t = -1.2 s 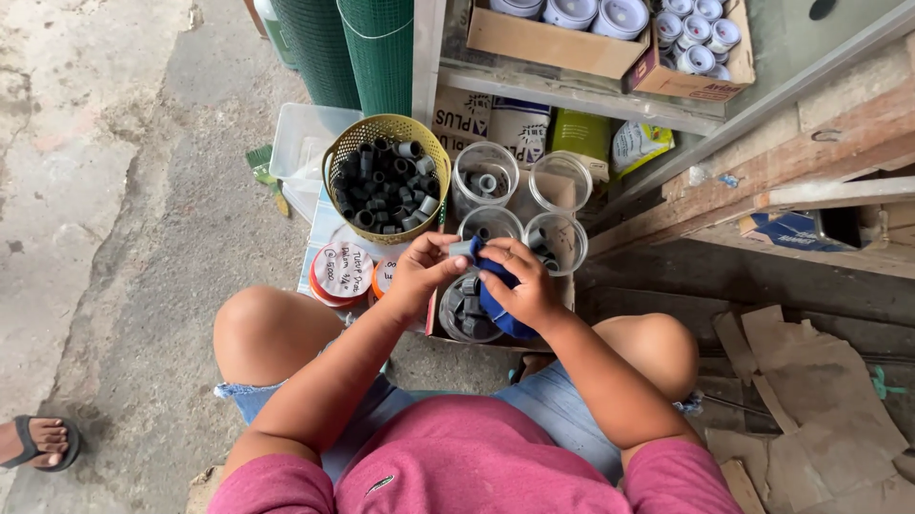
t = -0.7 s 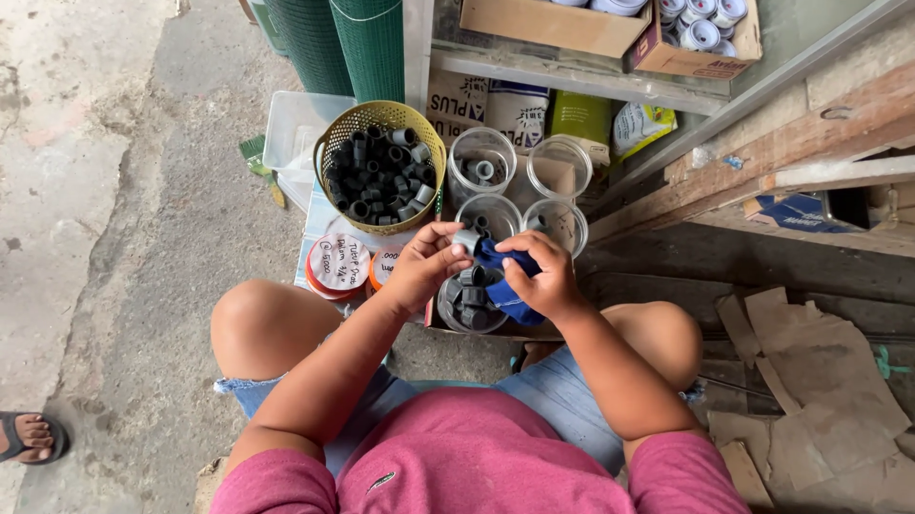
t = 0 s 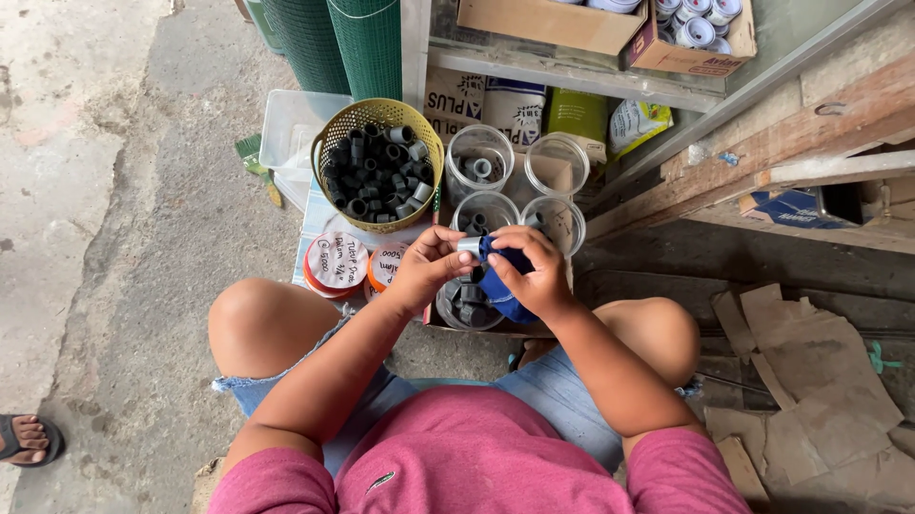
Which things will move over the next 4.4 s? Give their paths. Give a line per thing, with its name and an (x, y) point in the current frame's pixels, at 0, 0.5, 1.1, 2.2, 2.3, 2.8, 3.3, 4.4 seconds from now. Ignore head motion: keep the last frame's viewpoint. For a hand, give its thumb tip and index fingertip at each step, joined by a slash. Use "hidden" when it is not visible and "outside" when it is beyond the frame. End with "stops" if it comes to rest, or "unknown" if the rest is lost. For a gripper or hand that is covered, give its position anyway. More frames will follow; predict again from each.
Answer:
small gray PVC pipe fitting: (469, 248) (470, 246) (452, 225) (467, 241) (469, 244) (477, 252) (467, 243) (478, 235)
blue cloth: (505, 286) (499, 287) (492, 265) (496, 277) (496, 280) (513, 288) (498, 278) (509, 275)
left hand: (468, 255)/(463, 236) (467, 257)/(461, 232) (449, 231)/(446, 213) (465, 250)/(457, 228) (467, 253)/(459, 230) (479, 268)/(471, 242) (466, 248)/(459, 233) (471, 255)/(468, 220)
right hand: (490, 255)/(495, 246) (490, 252)/(493, 247) (480, 260)/(480, 226) (486, 251)/(481, 243) (488, 252)/(482, 245) (503, 267)/(512, 242) (490, 249)/(494, 241) (495, 243)/(503, 229)

